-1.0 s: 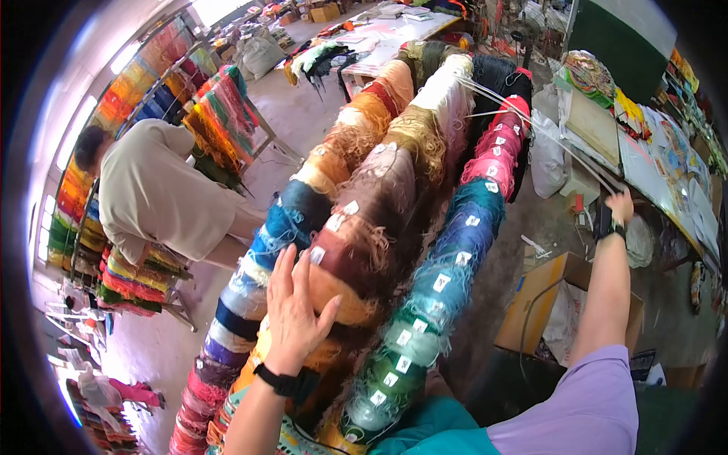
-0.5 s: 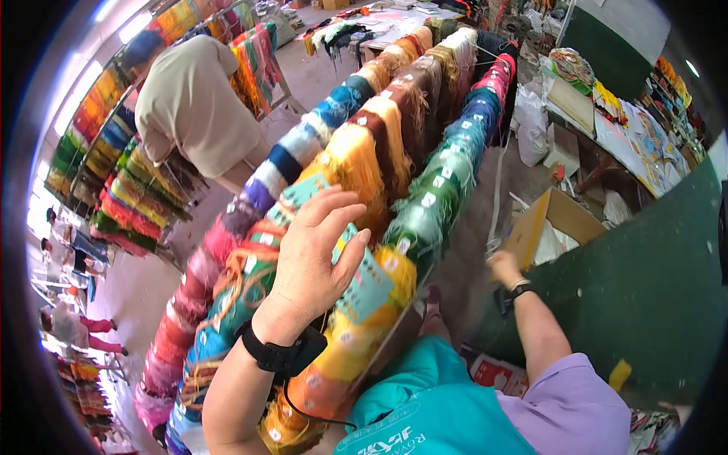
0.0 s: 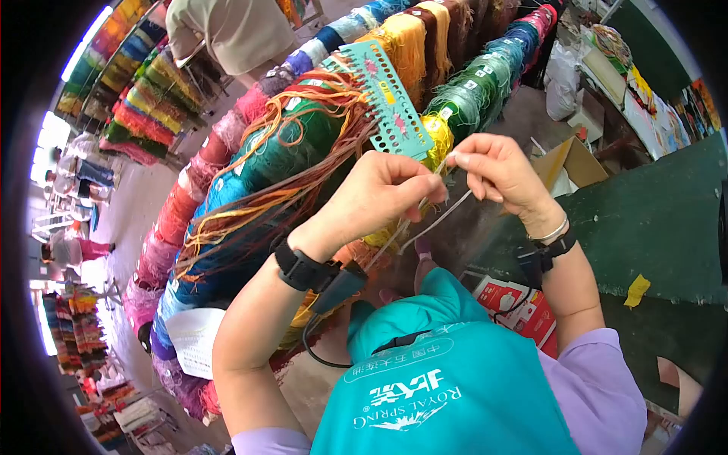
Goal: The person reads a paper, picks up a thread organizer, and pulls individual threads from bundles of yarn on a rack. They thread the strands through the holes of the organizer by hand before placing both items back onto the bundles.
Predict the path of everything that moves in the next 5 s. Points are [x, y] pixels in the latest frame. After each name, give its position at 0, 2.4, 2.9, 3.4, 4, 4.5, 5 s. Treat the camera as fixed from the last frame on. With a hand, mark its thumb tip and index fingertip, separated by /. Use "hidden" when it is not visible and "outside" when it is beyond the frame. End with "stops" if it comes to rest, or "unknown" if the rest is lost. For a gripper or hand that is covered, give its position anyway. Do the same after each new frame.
white thread strands: [432, 182] hidden hidden hidden [365, 137] [346, 155] [351, 150]

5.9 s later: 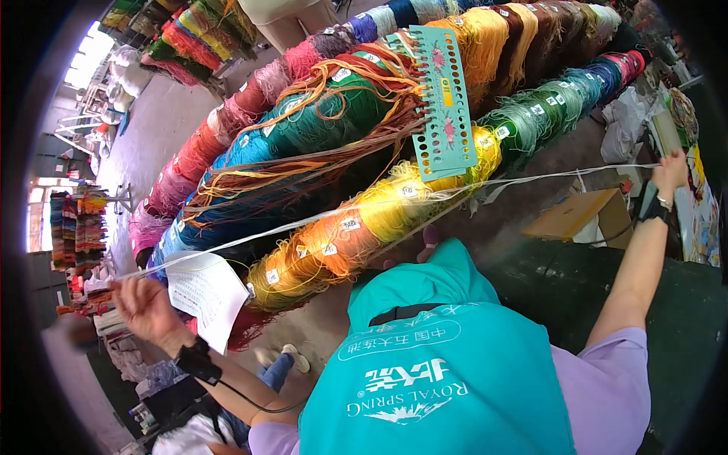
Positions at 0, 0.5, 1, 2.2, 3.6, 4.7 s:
teal perforated thread organizer card: [442, 104] [442, 104] [442, 97] [440, 94] [436, 92] [425, 99]
white thread strands: [392, 201] [280, 184] [399, 142] [404, 137] [299, 178] [346, 175]
left hand: [115, 293]/[111, 283] [308, 175]/[327, 169] [418, 145]/[419, 144] [423, 140]/[424, 145] [180, 205]/[192, 203] [323, 174]/[367, 154]
right hand: [677, 147]/[673, 150] [573, 79]/[571, 67] [430, 135]/[434, 136] [418, 136]/[426, 132] [417, 161]/[413, 141] [388, 174]/[386, 177]

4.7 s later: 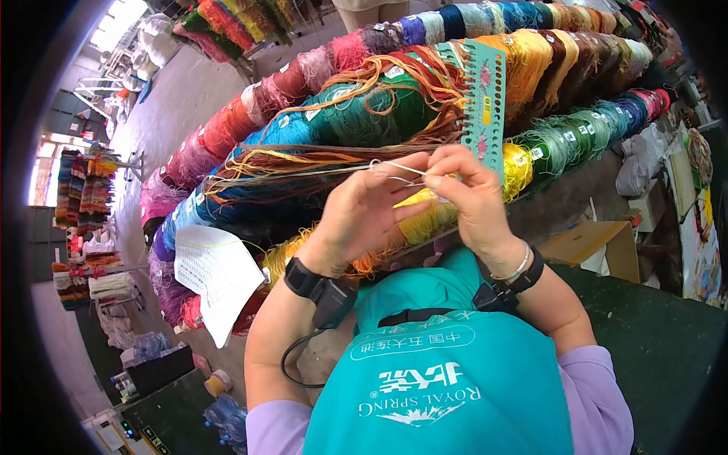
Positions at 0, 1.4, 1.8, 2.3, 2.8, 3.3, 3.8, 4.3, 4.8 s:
teal perforated thread organizer card: [486, 111] [495, 110] [499, 111] [507, 99] [504, 104] stops
white thread strands: [398, 172] [434, 149] [431, 151] [427, 155] [448, 152] [470, 146] [454, 148] [460, 146] [466, 147]
left hand: [378, 167]/[419, 155] [464, 153]/[465, 157] [477, 152]/[478, 162] [473, 154]/[473, 158] [468, 153]/[476, 152] [472, 146]/[478, 155] [449, 149]/[451, 151] [471, 157]/[477, 164] [466, 147]/[466, 149]
right hand: [440, 177]/[438, 180] [512, 120]/[514, 127] [515, 117]/[515, 122] [533, 119]/[528, 115] [488, 137]/[486, 137] [484, 146]/[486, 144] [477, 149]/[483, 145] [468, 146]/[481, 143] [474, 165]/[465, 134]

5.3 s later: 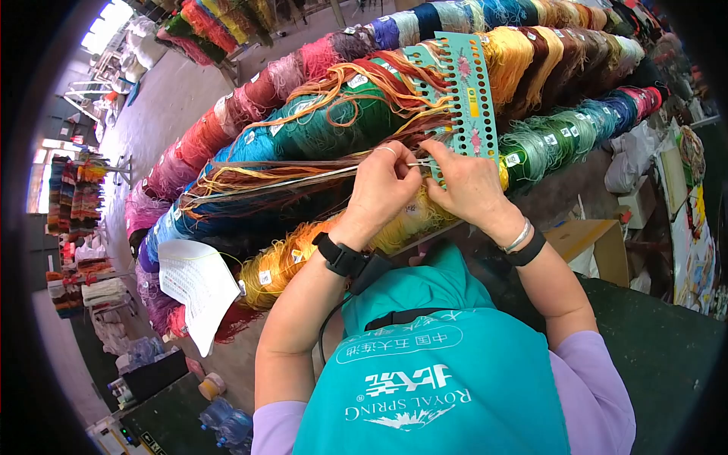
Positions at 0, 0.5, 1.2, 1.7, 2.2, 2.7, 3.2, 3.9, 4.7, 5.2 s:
white thread strands: [412, 164] [403, 156] [412, 163] [405, 165] [378, 162] [327, 145] [321, 183] [364, 189] [358, 170] [491, 170]
left hand: [415, 167]/[406, 168] [354, 117]/[360, 128] [415, 165]/[414, 181] [436, 171]/[434, 186] [320, 156]/[336, 152] [246, 152]/[248, 122] [233, 196]/[267, 172] [313, 175]/[339, 145] [306, 177]/[304, 156] [483, 168]/[484, 180]
right hand: [434, 178]/[429, 144] [437, 180]/[430, 147] [435, 180]/[429, 146] [434, 181]/[427, 146] [433, 180]/[424, 146] [433, 179]/[424, 147] [394, 192]/[393, 165] [410, 188]/[410, 189] [624, 140]/[620, 139] [503, 172]/[498, 151]

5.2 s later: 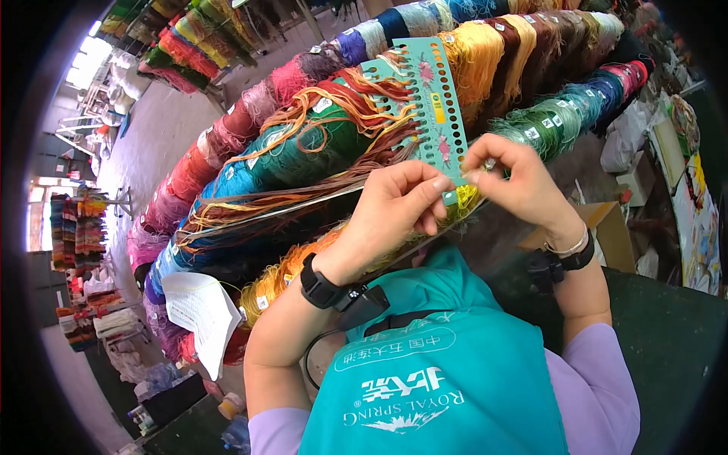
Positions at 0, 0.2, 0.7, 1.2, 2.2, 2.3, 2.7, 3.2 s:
teal perforated thread organizer card: [436, 116] [436, 116] [436, 116] [435, 114] [431, 117] [432, 118] [428, 121] [415, 122]
white thread strands: [458, 182] [462, 200] [428, 169] [438, 151] [428, 153] [426, 151] [402, 154] [335, 161]
left hand: [448, 182]/[453, 193] [456, 197]/[458, 201] [422, 171]/[426, 173] [428, 157]/[433, 151] [427, 155]/[432, 160] [424, 159]/[423, 160] [393, 150]/[386, 154] [278, 157]/[279, 185]
right hand: [472, 182]/[465, 160] [452, 227]/[430, 144] [442, 167]/[442, 160] [443, 146]/[445, 145] [424, 147]/[426, 144] [427, 152]/[425, 140] [422, 175]/[417, 149] [411, 177]/[404, 152]

